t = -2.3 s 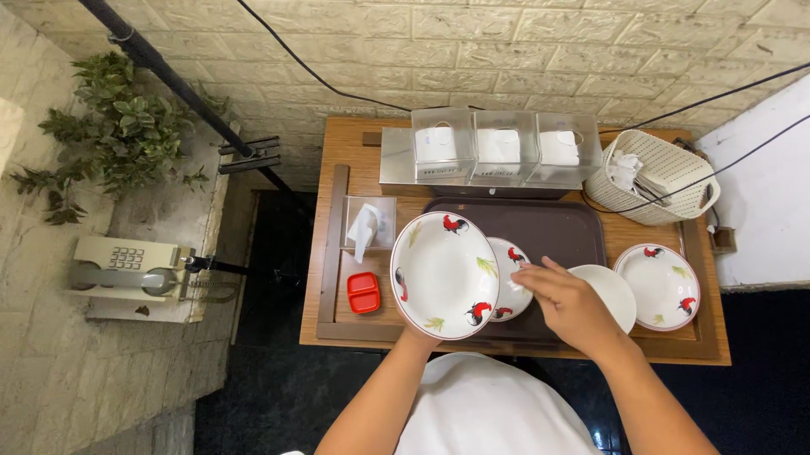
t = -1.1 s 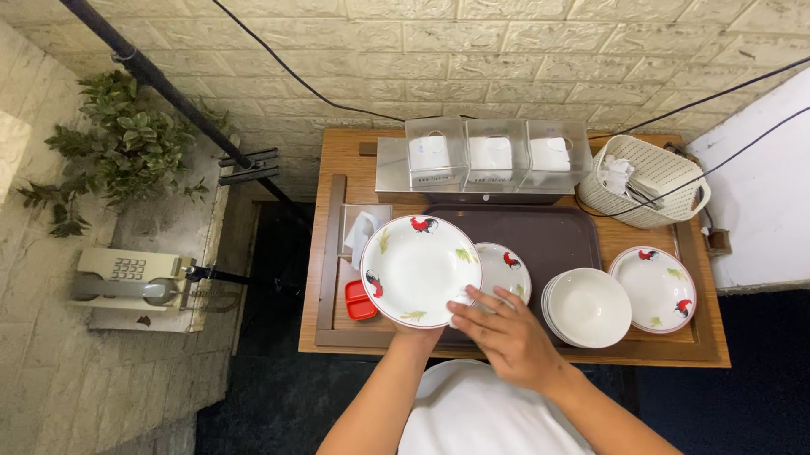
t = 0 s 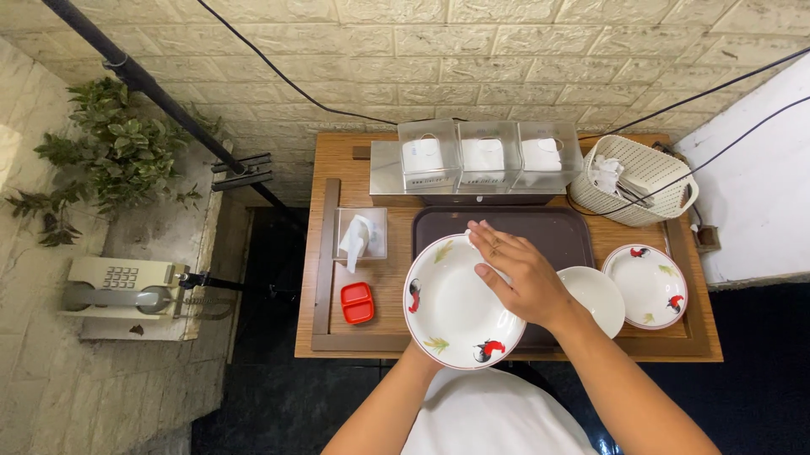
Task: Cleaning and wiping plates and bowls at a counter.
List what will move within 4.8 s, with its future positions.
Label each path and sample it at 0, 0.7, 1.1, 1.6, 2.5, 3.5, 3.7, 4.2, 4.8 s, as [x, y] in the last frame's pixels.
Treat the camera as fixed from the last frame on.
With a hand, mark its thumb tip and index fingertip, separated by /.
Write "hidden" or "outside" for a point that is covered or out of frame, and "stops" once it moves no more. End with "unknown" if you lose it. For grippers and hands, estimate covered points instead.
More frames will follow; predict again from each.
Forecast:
rooster-pattern deep plate: [463, 301] [453, 284] [450, 281] [468, 281] [590, 281] [633, 289] [634, 287] [643, 285] [643, 285]
rooster-pattern deep plate: [502, 277] [502, 277] [502, 277] [502, 277] [502, 277] [502, 277] [502, 277] [502, 277] [481, 285]
crumpled white tissue: hidden [422, 317] [472, 299] hidden hidden hidden hidden hidden hidden
left hand: [444, 274]/[470, 254] [420, 270]/[452, 253] [418, 265]/[456, 251] [435, 266]/[472, 250] [565, 254]/[594, 255] [598, 285]/[592, 260] [596, 282]/[590, 256] [618, 263]/[610, 246] [456, 297]/[438, 293]
right hand: [477, 271]/[471, 234] [437, 355]/[418, 329] [468, 314]/[463, 303] [445, 308]/[442, 261] [643, 292]/[631, 289] [657, 303]/[656, 312] [662, 300]/[665, 312] [654, 276]/[660, 288] [503, 281]/[513, 257]

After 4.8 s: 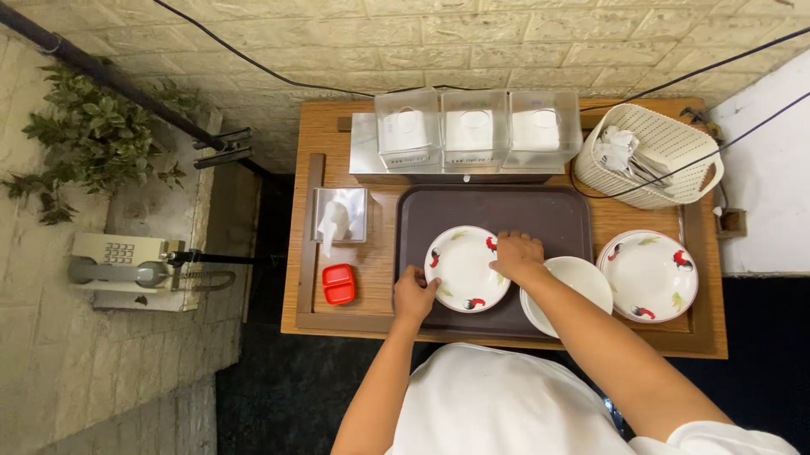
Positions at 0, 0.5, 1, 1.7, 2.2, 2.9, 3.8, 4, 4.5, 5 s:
rooster-pattern deep plate: [467, 269] [461, 266] [458, 274] [530, 257] [511, 256] [500, 249] [468, 261] [468, 264] [479, 255] [503, 264]
crumpled white tissue: hidden hidden hidden [497, 267] hidden hidden hidden hidden [452, 291] [463, 257]
left hand: [439, 281]/[422, 275] [432, 274]/[420, 272] [414, 228]/[457, 233] [476, 239]/[521, 227] [469, 237]/[511, 224] [456, 234]/[494, 215] [422, 248]/[470, 229] [420, 249]/[464, 234] [432, 240]/[472, 224] [450, 259]/[478, 237]
right hand: [490, 266]/[505, 240] [487, 255]/[501, 248] [490, 263]/[484, 259] [507, 300]/[507, 250] [508, 299]/[524, 249] [499, 322]/[506, 270] [461, 349]/[468, 290] [436, 344]/[456, 286] [462, 346]/[459, 292] [471, 312]/[473, 253]

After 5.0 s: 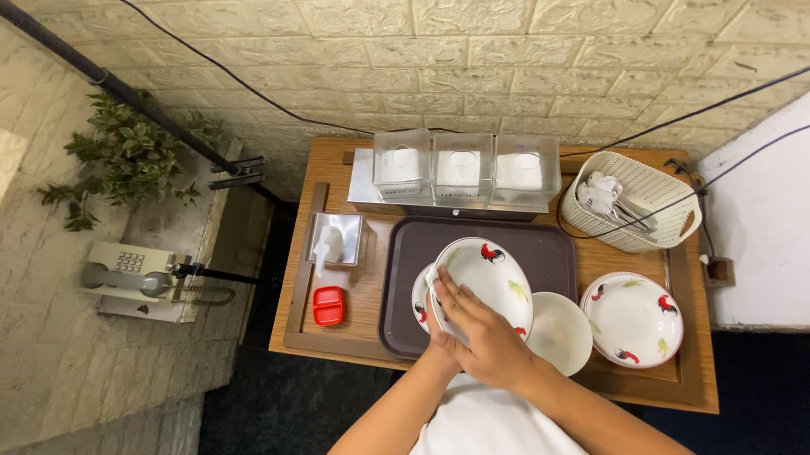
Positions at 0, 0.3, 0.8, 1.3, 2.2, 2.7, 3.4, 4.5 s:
rooster-pattern deep plate: [481, 293] [484, 286] [470, 287] [470, 286] [458, 289] [457, 292] [462, 299] [458, 289]
crumpled white tissue: [433, 278] [438, 294] [496, 247] [437, 290] hidden hidden hidden [455, 305]
left hand: [431, 285]/[461, 266] [441, 283]/[476, 269] [425, 270]/[466, 242] [416, 278]/[446, 254] [412, 279]/[451, 257] [414, 283]/[453, 258] [414, 291]/[456, 271] [406, 278]/[445, 253]
right hand: [437, 330]/[443, 275] [443, 358]/[442, 298] [477, 294]/[501, 248] [439, 364]/[439, 302] [466, 352]/[459, 321] [452, 359]/[475, 302] [433, 371]/[445, 309] [448, 330]/[445, 289]

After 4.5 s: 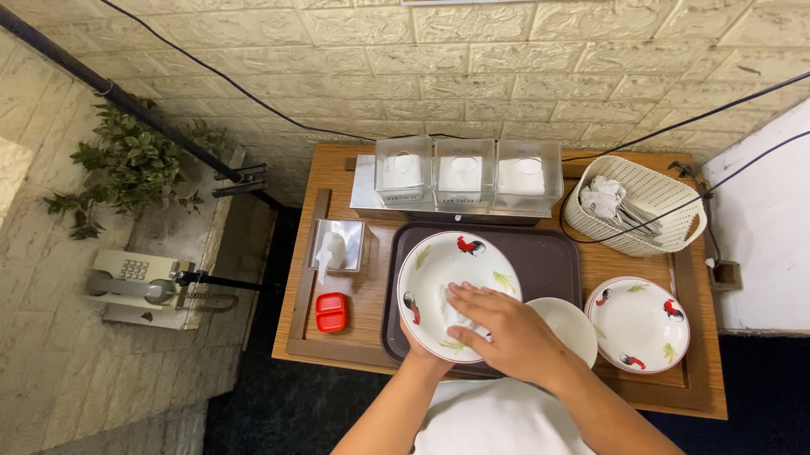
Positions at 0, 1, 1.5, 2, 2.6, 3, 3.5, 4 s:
crumpled white tissue: [456, 312] [466, 322] [479, 320] [466, 270] [462, 337] [432, 317] [430, 337] [437, 305]
left hand: [407, 285]/[445, 260] [403, 288]/[440, 256] [413, 287]/[452, 257] [427, 292]/[464, 263] [401, 285]/[438, 254] [409, 288]/[449, 264] [419, 292]/[455, 277] [426, 291]/[460, 270]
right hand: [449, 338]/[446, 297] [458, 370]/[466, 326] [460, 342]/[475, 289] [442, 329]/[455, 272] [456, 365]/[446, 329] [440, 387]/[426, 330] [436, 384]/[427, 336] [431, 371]/[433, 319]

